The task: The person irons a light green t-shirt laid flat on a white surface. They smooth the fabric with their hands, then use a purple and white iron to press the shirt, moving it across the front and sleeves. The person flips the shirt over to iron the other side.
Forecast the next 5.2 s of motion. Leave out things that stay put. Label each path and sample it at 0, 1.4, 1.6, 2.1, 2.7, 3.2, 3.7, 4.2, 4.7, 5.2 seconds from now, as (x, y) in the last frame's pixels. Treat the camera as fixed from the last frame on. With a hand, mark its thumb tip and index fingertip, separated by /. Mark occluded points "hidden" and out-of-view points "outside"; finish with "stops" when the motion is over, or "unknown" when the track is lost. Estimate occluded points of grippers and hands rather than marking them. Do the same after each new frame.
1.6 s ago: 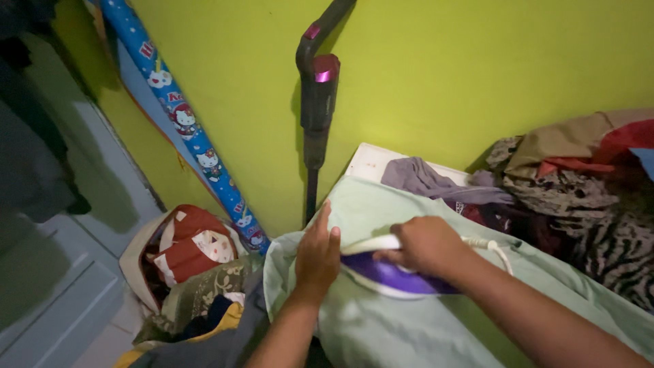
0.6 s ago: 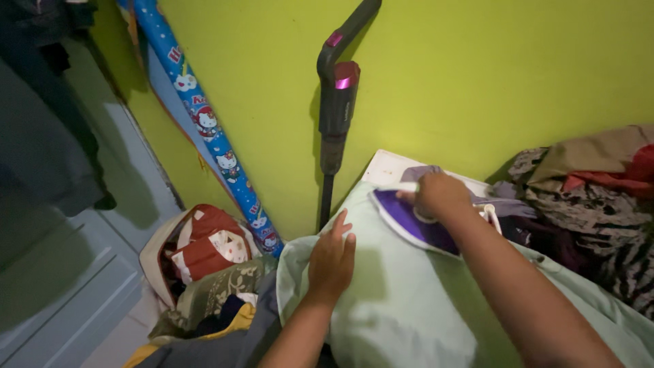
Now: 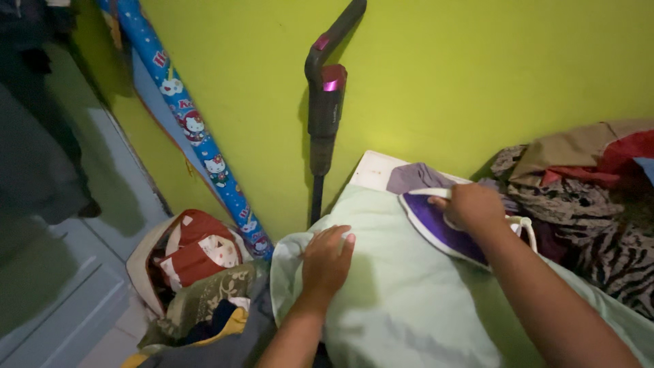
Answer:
purple and white iron: (455, 229) (571, 342) (590, 349) (615, 349) (587, 359) (575, 356) (577, 328) (575, 325) outside (582, 354)
left hand: (349, 236)/(346, 227) (358, 251)/(346, 231) (369, 249)/(359, 226) (473, 313)/(472, 276) (452, 309)/(454, 272) stops
right hand: (425, 203)/(456, 205) (540, 302)/(583, 317) (569, 307)/(611, 328) (603, 307)/(640, 326) (561, 319)/(604, 333) (553, 319)/(594, 331) (548, 289)/(587, 306) (549, 289)/(589, 306) (568, 351)/(598, 346) (559, 327)/(590, 329)

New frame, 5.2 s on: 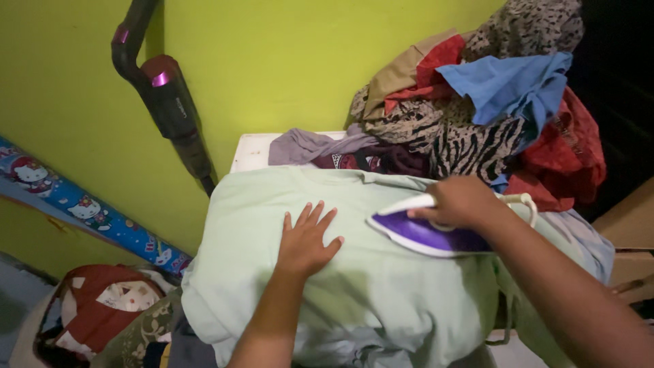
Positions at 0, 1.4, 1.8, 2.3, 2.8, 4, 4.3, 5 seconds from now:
purple and white iron: (434, 229) (426, 224) (445, 239) (422, 235) (343, 217) (347, 212) (354, 208) (369, 241)
left hand: (341, 241)/(333, 210) (338, 241)/(329, 210) (338, 240)/(330, 209) (339, 239)/(330, 207) (290, 206)/(284, 183) (289, 212)/(281, 189) (289, 211)/(281, 188) (320, 183)/(318, 192)
right hand: (413, 217)/(436, 208) (409, 203)/(429, 201) (435, 208)/(433, 206) (410, 205)/(396, 192) (327, 192)/(320, 176) (335, 176)/(332, 166) (344, 167)/(339, 159) (377, 210)/(385, 190)

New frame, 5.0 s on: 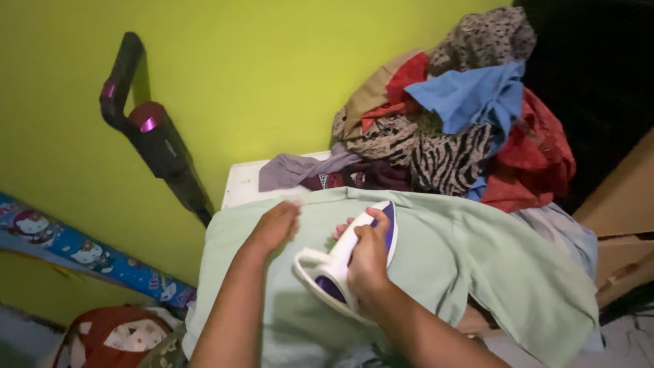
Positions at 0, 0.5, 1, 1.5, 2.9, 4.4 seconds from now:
purple and white iron: (353, 261) (357, 269) (369, 241) (398, 228) (373, 235) (370, 224)
left hand: (302, 208)/(302, 217) (364, 257)/(349, 229) (369, 221)/(373, 201) (422, 202)/(406, 196) (387, 212)/(376, 203) (390, 197)/(373, 192)
right hand: (357, 230)/(364, 209) (437, 213)/(439, 207) (442, 242)/(452, 188) (468, 220)/(462, 200) (461, 217)/(458, 202) (441, 234)/(434, 228)

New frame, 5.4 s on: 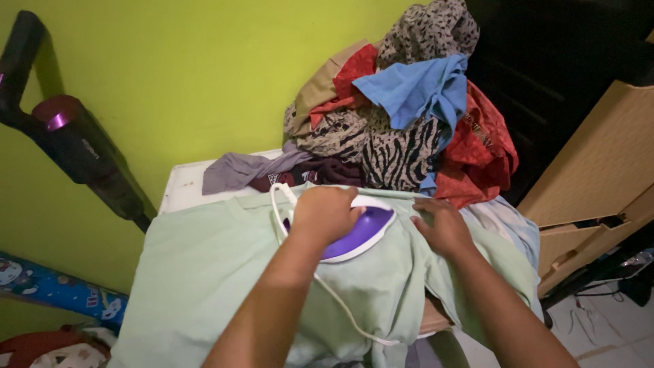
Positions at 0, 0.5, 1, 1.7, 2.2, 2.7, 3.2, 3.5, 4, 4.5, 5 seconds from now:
purple and white iron: (345, 229) (360, 233) (357, 259) (338, 241) (323, 277) (306, 245) (260, 294) (286, 252) (287, 274) (322, 236) (300, 273)
left hand: (363, 211)/(349, 200) (376, 219)/(364, 207) (369, 247)/(358, 232) (356, 219)/(340, 209) (336, 262)/(323, 245) (322, 219)/(304, 213) (270, 267)/(251, 261) (302, 230)/(285, 224) (300, 252)/(287, 238) (336, 213)/(321, 202) (310, 255)/(297, 239)
right hand: (417, 219)/(417, 208) (424, 218)/(417, 205) (424, 218)/(417, 206) (415, 194)/(403, 191) (385, 219)/(389, 209) (379, 220)/(387, 204) (378, 223)/(389, 208) (379, 221)/(390, 202) (380, 220)/(390, 201) (393, 203)/(389, 200) (407, 210)/(392, 200)

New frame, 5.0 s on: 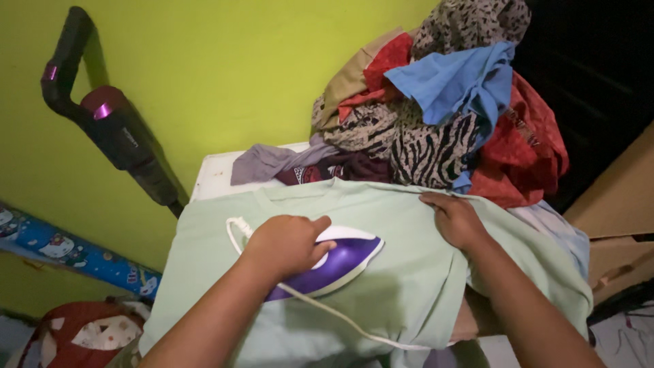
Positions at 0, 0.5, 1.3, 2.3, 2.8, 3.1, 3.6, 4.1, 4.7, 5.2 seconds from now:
purple and white iron: (322, 262) (372, 233) (385, 245) (341, 220) (356, 249) (360, 215) (381, 231) (385, 230) (373, 257) (370, 243)
left hand: (333, 246)/(322, 228) (385, 218)/(372, 202) (401, 235)/(393, 217) (357, 195)/(339, 189) (371, 231)/(357, 216) (381, 191)/(364, 183) (396, 217)/(382, 203) (400, 217)/(387, 202) (387, 245)/(378, 229) (393, 221)/(376, 214)
right hand: (437, 207)/(422, 196) (442, 190)/(423, 197) (443, 187)/(423, 196) (430, 202)/(423, 197) (437, 205)/(424, 197) (433, 200)/(425, 195) (442, 191)/(428, 194) (460, 183)/(430, 190) (447, 187)/(429, 195) (425, 203)/(426, 194)

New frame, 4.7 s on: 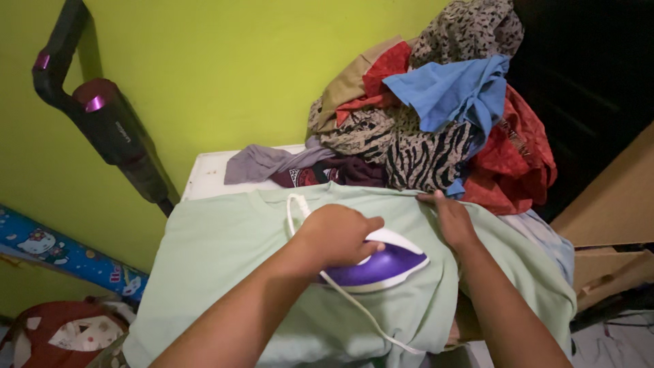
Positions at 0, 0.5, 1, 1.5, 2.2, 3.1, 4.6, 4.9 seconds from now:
purple and white iron: (366, 260) (363, 245) (280, 267) (302, 236) (269, 271) (231, 290) (224, 251) (226, 234)
left hand: (380, 248)/(371, 232) (386, 224)/(369, 217) (294, 237)/(278, 233) (316, 210)/(299, 204) (279, 241)/(260, 236) (240, 258)/(220, 255) (232, 219)/(215, 218) (227, 203)/(213, 204)
right hand: (440, 191)/(422, 199) (418, 207)/(419, 198) (410, 217)/(416, 200) (410, 217)/(418, 200) (410, 217)/(417, 201) (375, 227)/(390, 197) (327, 243)/(338, 216) (315, 245)/(328, 208)

